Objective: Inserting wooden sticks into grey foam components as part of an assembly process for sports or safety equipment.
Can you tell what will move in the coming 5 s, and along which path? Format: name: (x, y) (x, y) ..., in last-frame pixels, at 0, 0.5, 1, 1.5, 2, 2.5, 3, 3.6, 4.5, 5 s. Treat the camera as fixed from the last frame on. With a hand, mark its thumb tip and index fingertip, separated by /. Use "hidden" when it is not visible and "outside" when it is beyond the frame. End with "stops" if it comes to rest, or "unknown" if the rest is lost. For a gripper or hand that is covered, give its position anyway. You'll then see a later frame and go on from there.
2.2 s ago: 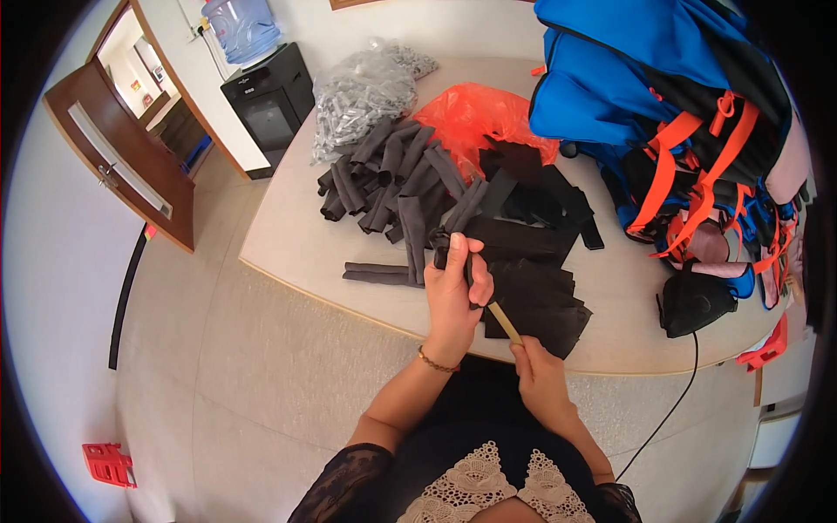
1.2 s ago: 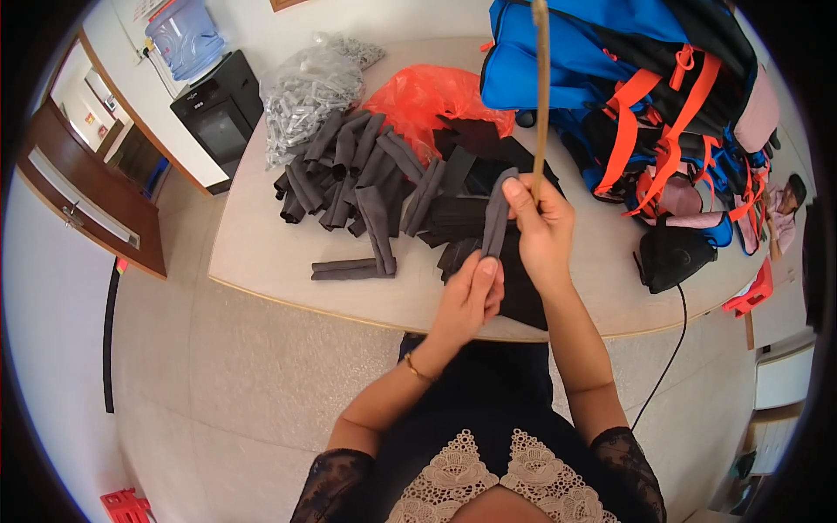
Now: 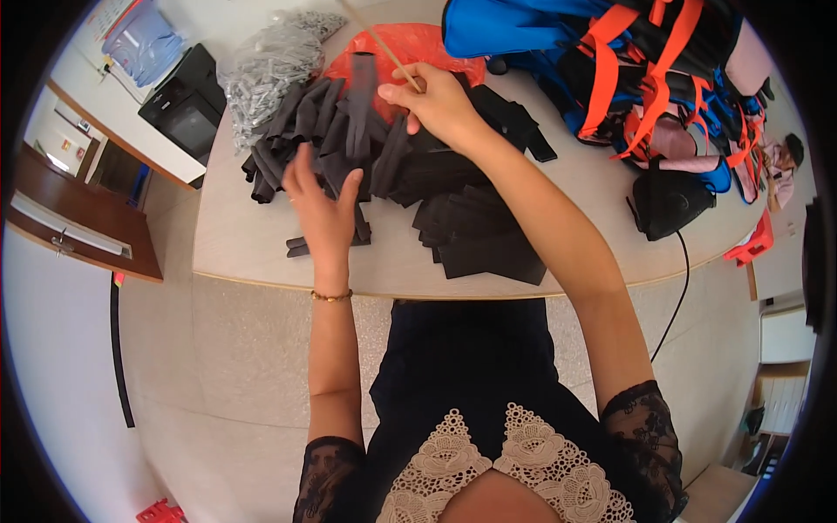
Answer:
wooden stick: (382, 46) (588, 145) (546, 214) (541, 215) (442, 213) (451, 248) (494, 295) (417, 106) (476, 70) (474, 76)
grey fabric sleeve: hidden (514, 251) (442, 215) (437, 209) (437, 211) (414, 218) (394, 234) (472, 213) (478, 171) (442, 202)
left hand: (358, 170)/(334, 150) (521, 271)/(524, 244) (438, 227)/(432, 216) (426, 218)/(420, 209) (435, 213)/(407, 171) (375, 184)/(408, 189) (291, 171)/(327, 181) (474, 218)/(480, 215) (455, 231)/(451, 222) (423, 177)/(427, 173)
right hand: (391, 87)/(396, 90) (627, 196)/(619, 190) (613, 232)/(613, 219) (615, 230)/(613, 216) (499, 247)/(492, 228) (484, 275)/(482, 263) (550, 323)/(547, 324) (473, 180)/(483, 181) (483, 114)/(504, 126) (458, 187)/(473, 182)

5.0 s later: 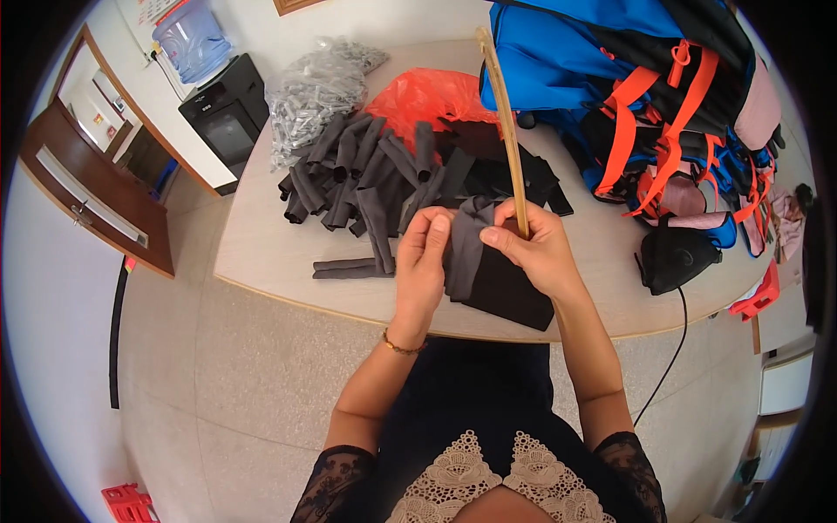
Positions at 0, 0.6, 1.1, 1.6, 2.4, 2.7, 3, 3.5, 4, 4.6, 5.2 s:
wooden stick: (507, 135) (397, 97) (571, 144) (566, 236) (518, 244) (436, 270) (437, 245) (460, 282) (494, 317) (538, 100) (459, 120)
grey fabric sleeve: (466, 246) (406, 183) (385, 170) stops
grey fabric sleeve: hidden hidden (527, 293) (450, 223) (415, 250) (494, 264) (446, 250) (433, 247) (421, 253) (504, 225) (473, 252)
left hand: (453, 222)/(456, 218) (402, 232)/(371, 213) (522, 315)/(529, 300) (459, 241)/(458, 225) (426, 255)/(429, 246) (490, 291)/(496, 261) (429, 224)/(455, 213) (401, 208)/(430, 216) (322, 185)/(353, 198) (496, 245)/(500, 263) (463, 227)/(460, 211)
right hand: (483, 234)/(497, 231) (410, 157)/(422, 161) (607, 202)/(598, 200) (623, 269)/(621, 259) (586, 258)/(583, 246) (515, 272)/(500, 246) (500, 285)/(487, 271) (488, 319)/(491, 308) (537, 355)/(537, 357) (506, 190)/(511, 201) (475, 209)/(477, 199)

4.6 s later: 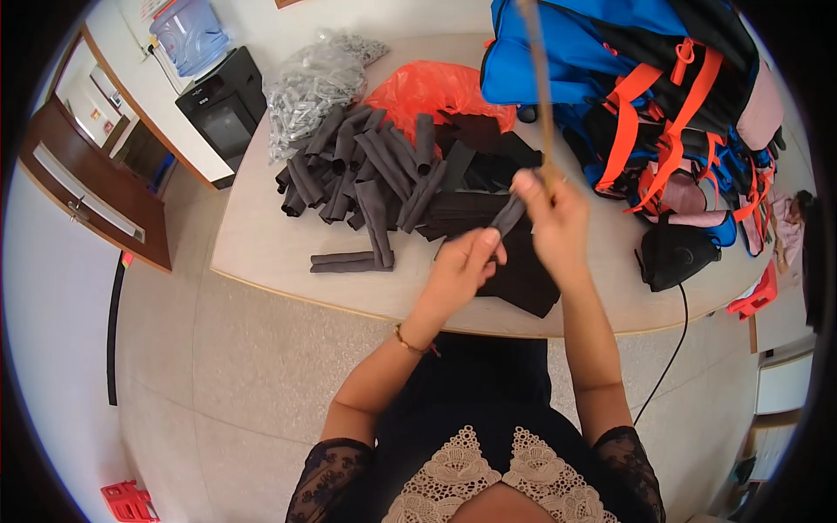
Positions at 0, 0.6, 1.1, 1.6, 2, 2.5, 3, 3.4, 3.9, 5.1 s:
wooden stick: (541, 94) (461, 113) (499, 140) (510, 136) (501, 118) (506, 94) (589, 207) (579, 257) (480, 228) (455, 272)
grey fabric sleeve: (505, 220) (474, 246) (473, 253) (472, 256) (471, 250) (343, 108) (309, 141) stops
grey fabric sleeve: hidden hidden hidden hidden hidden hidden (521, 269) (477, 240) (486, 231) (421, 219)
left hand: (498, 240)/(501, 257) (465, 221)/(462, 205) (458, 212)/(467, 215) (458, 231)/(460, 221) (460, 239)/(472, 242) (374, 144)/(347, 127) (525, 275)/(532, 263) (471, 229)/(474, 220) (483, 219)/(455, 185) (414, 204)/(430, 206)
right hand: (509, 184)/(513, 195) (477, 203)/(478, 193) (469, 239)/(484, 230) (487, 208)/(486, 219) (478, 187)/(475, 202) (514, 145)/(505, 152) (631, 255)/(624, 250) (635, 284)/(633, 273) (534, 274)/(528, 253) (481, 315)/(485, 307)

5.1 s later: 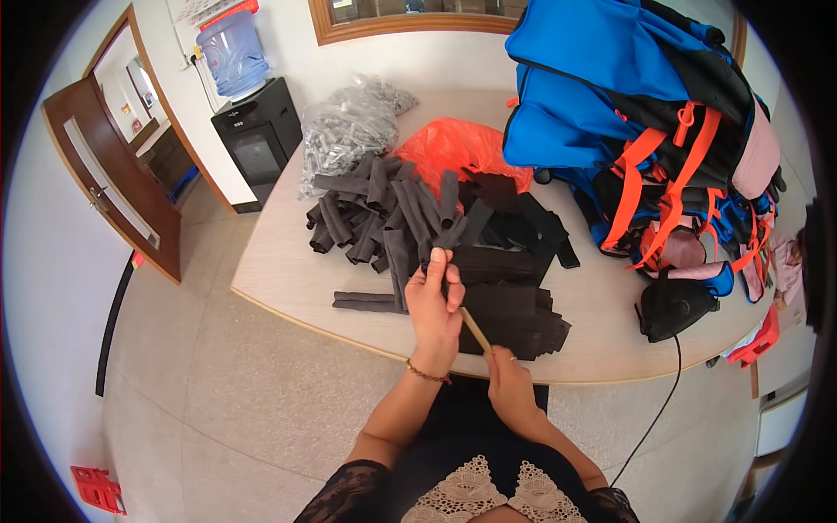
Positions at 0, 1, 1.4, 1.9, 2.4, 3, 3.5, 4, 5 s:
wooden stick: (468, 319) (454, 282) (543, 156) (491, 162) (487, 200) (470, 129) (582, 281) (549, 298) (459, 322)
grey fabric sleeve: (442, 268) (457, 292) (513, 272) (486, 278) (477, 273) (397, 201) stops
grey fabric sleeve: hidden hidden hidden hidden hidden (493, 302) (506, 296) (495, 296) (418, 273)
left hand: (439, 254)/(453, 257) (403, 239)/(424, 243) (505, 301)/(509, 319) (478, 264)/(474, 255) (447, 236)/(463, 238) (393, 219)/(374, 201) (509, 286)/(508, 278) (507, 285)/(510, 277) (405, 245)/(426, 254)
right hand: (489, 360)/(493, 352) (481, 322)/(487, 314) (525, 237)/(524, 243) (497, 248)/(499, 246) (479, 284)/(496, 283) (451, 148)/(456, 146) (627, 302)/(623, 299) (595, 308)/(594, 297) (492, 363)/(493, 356)

